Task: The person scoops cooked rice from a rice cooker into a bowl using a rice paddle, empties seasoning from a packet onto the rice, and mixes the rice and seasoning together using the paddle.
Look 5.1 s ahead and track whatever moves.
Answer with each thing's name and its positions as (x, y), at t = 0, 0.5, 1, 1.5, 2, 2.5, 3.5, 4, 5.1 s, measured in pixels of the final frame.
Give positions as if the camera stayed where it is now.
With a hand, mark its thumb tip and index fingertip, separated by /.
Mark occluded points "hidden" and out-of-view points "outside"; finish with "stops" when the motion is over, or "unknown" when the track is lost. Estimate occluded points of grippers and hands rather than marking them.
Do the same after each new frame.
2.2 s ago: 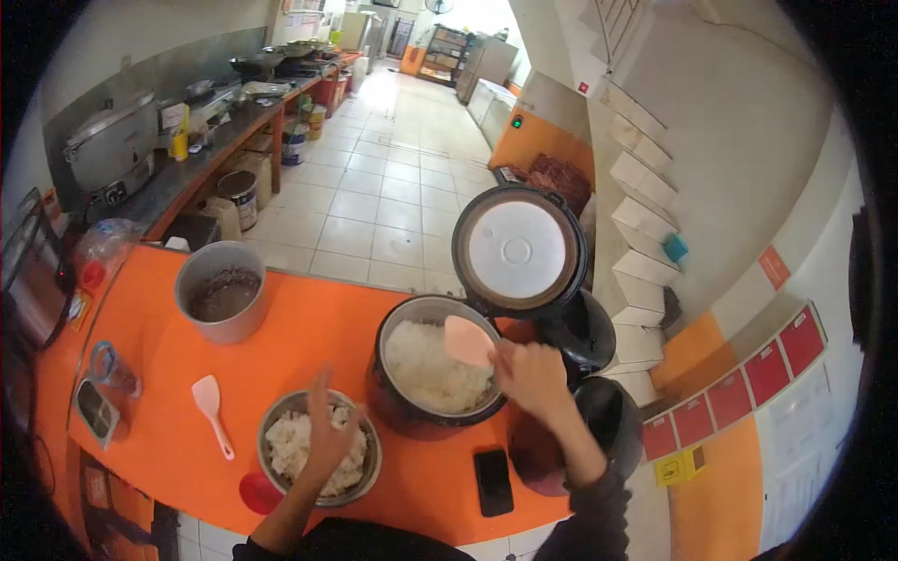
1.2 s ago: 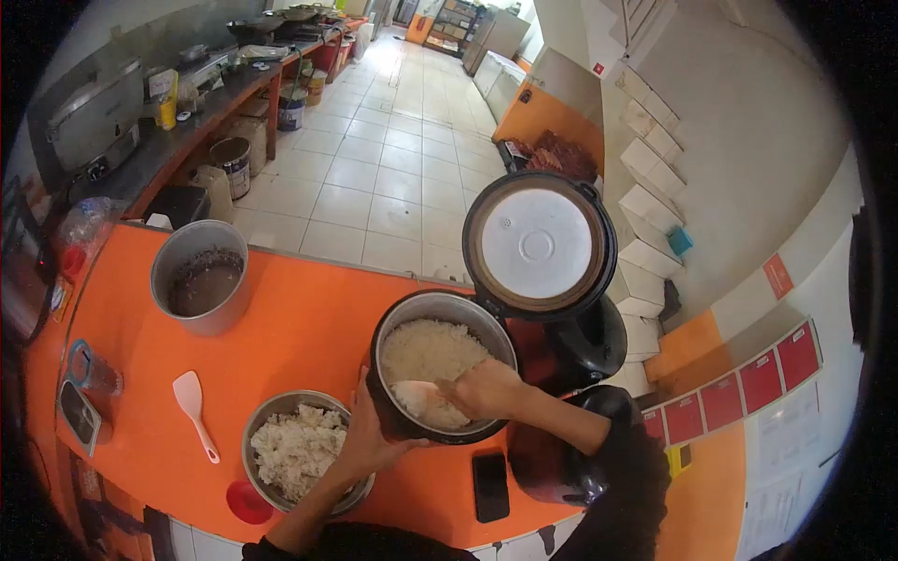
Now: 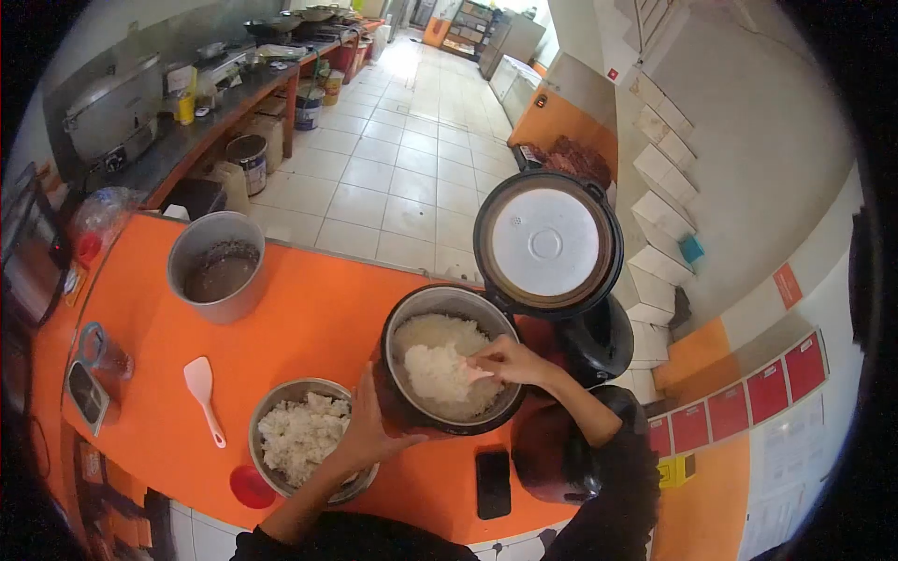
pink rice paddle: (470, 370) (337, 437) (476, 350) (430, 374) (448, 347) (437, 378) (445, 395) (460, 372) (324, 470)
left hand: (419, 434)/(367, 364) (250, 433)/(222, 399) (349, 431)/(334, 388) (393, 448)/(387, 393) (383, 459)/(373, 406) (403, 465)/(397, 413) (295, 490)/(258, 458) (289, 484)/(254, 449) (323, 543)/(314, 524)
right hand: (470, 364)/(467, 370) (368, 455)/(370, 445) (488, 346)/(496, 348) (443, 369)/(449, 370) (463, 365)/(474, 365) (452, 377)/(453, 374) (451, 390)/(464, 393) (475, 362)/(479, 372) (333, 467)/(340, 456)

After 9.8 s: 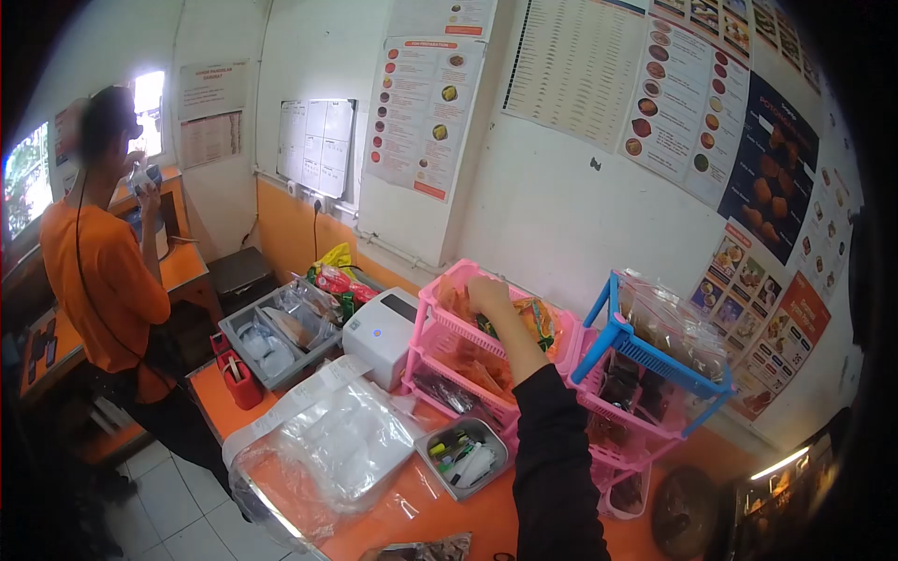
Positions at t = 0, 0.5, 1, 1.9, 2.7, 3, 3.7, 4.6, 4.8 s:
silver foil seasoning pouch: (418, 551) (418, 551) (418, 551) (430, 555) outside outside hidden hidden hidden
small orange seasoning sachet: hidden (451, 296) (445, 281) outside outside hidden hidden hidden hidden
black-handled scissors: (504, 557) (504, 557) (504, 557) (508, 560) outside hidden hidden hidden hidden
left hand: outside/(396, 543) (371, 526)/(357, 495) (325, 468)/(319, 439) (409, 539)/(413, 521) outside outside unknown
right hand: (467, 302)/(472, 291) (459, 313)/(462, 289) (429, 289)/(448, 289) outside outside unknown

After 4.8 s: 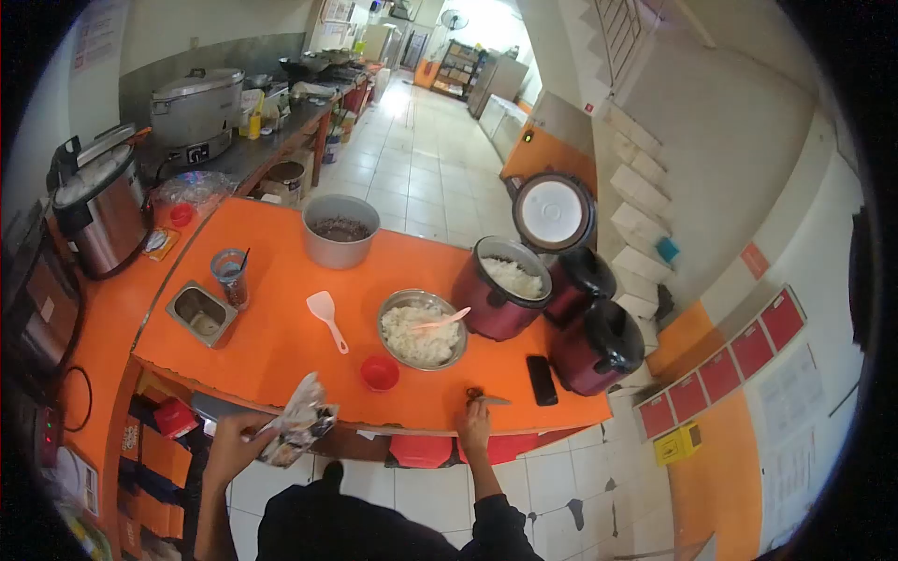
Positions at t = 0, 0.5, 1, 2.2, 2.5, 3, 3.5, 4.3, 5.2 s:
pink rice paddle: (445, 321) (445, 321) (419, 311) (417, 265) (412, 256) stops
silver foil seasoning pouch: (297, 422) (472, 341) (513, 320) (474, 279) (464, 273) (456, 276) (444, 267) (443, 284) (469, 273)
black-handled scissors: (484, 397) (494, 362) stops
left hand: (273, 432)/(271, 420) (457, 315)/(459, 305) (432, 305)/(434, 303) (428, 265)/(416, 239) (435, 280)/(429, 275) (432, 285)/(426, 281) (416, 274)/(410, 266) (417, 289)/(410, 278) (446, 284)/(436, 267)
right hand: (463, 411)/(472, 399) (470, 375)/(474, 362) (514, 349)/(530, 340) (497, 296)/(498, 286) (493, 281)/(490, 275) (488, 287)/(489, 279) (480, 275)/(480, 271) (482, 311)/(481, 300) (512, 295)/(512, 286)

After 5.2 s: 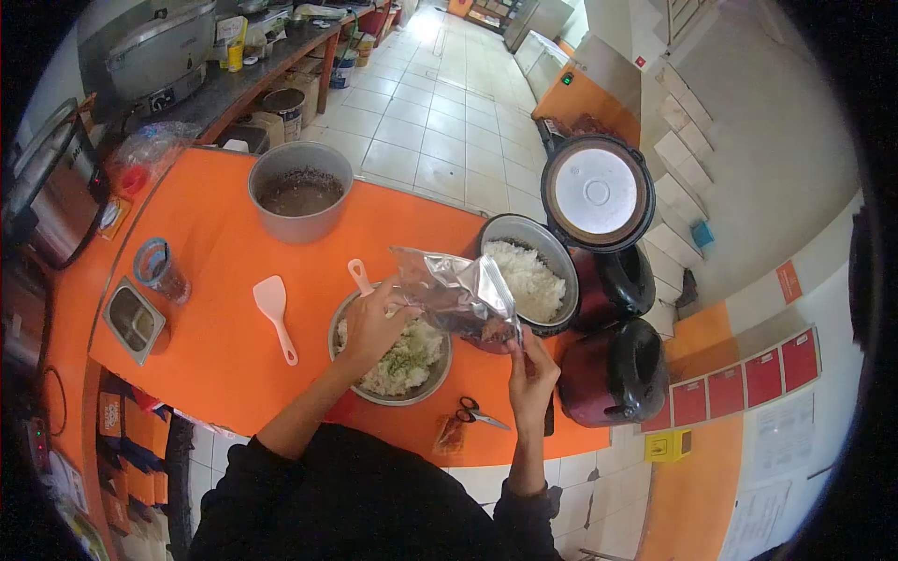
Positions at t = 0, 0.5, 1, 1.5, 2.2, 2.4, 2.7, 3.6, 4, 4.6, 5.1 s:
silver foil seasoning pouch: (456, 296) (401, 276) (424, 332) (448, 303) (400, 299) (423, 310) (446, 327) (406, 309) (440, 332) (431, 299) (477, 302)
left hand: (417, 311)/(405, 282) (361, 294)/(343, 262) (386, 344)/(372, 308) (411, 319)/(397, 289) (363, 314)/(344, 279) (383, 323)/(369, 286) (405, 338)/(393, 303) (365, 323)/(348, 291) (399, 342)/(386, 303) (388, 311)/(369, 281) (415, 307)/(417, 274)
right hand: (515, 346)/(518, 330) (468, 323)/(471, 306) (491, 383)/(493, 365) (509, 349)/(514, 334) (462, 345)/(464, 327) (485, 353)/(489, 337) (504, 373)/(506, 358) (469, 351)/(470, 333) (498, 374)/(502, 358) (493, 346)/(496, 329) (496, 364)/(493, 355)

